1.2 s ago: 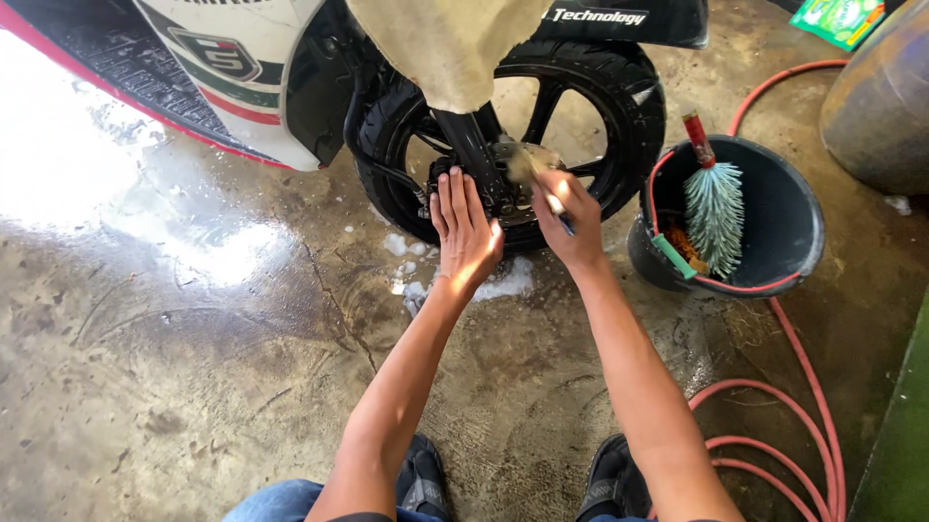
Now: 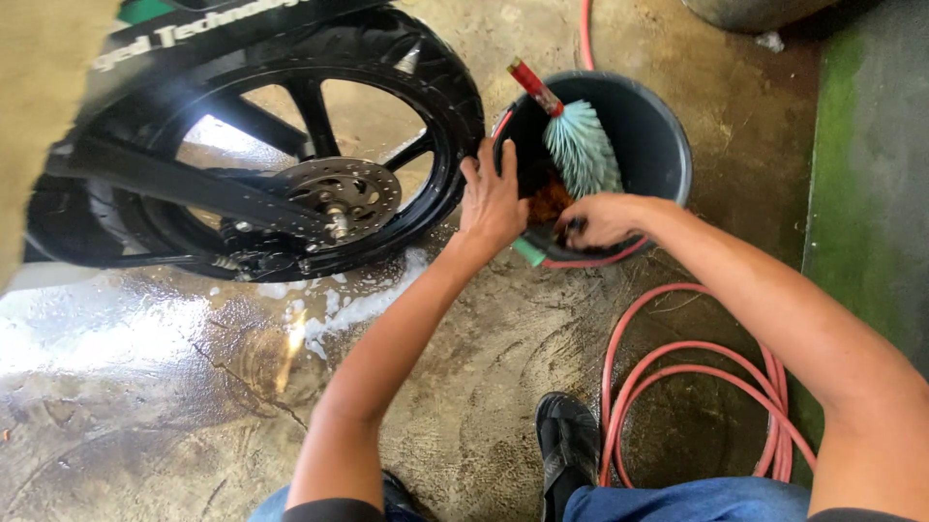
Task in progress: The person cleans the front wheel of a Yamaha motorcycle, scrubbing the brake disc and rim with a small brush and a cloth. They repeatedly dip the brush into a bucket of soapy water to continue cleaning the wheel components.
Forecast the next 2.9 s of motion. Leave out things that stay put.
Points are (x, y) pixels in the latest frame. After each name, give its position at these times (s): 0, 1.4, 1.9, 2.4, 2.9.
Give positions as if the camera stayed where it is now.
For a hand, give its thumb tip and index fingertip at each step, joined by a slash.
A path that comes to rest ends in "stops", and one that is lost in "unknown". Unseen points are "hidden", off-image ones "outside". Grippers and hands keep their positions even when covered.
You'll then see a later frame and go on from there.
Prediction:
small wooden-handled paintbrush: (569, 228) hidden (395, 420) stops
black bucket with red handle: (592, 170) (508, 265) (397, 357) (358, 393) (358, 393)
orange cloth: (547, 203) (455, 259) (369, 374) (203, 304) (174, 266)
left hand: (522, 201)/(502, 142) (422, 262)/(413, 211) (308, 331)/(308, 287) (284, 255)/(294, 250) (257, 208)/(216, 206)
right hand: (573, 246)/(563, 233) (475, 267)/(457, 256) (362, 307)/(360, 310) (275, 223)/(252, 194) (258, 190)/(253, 177)

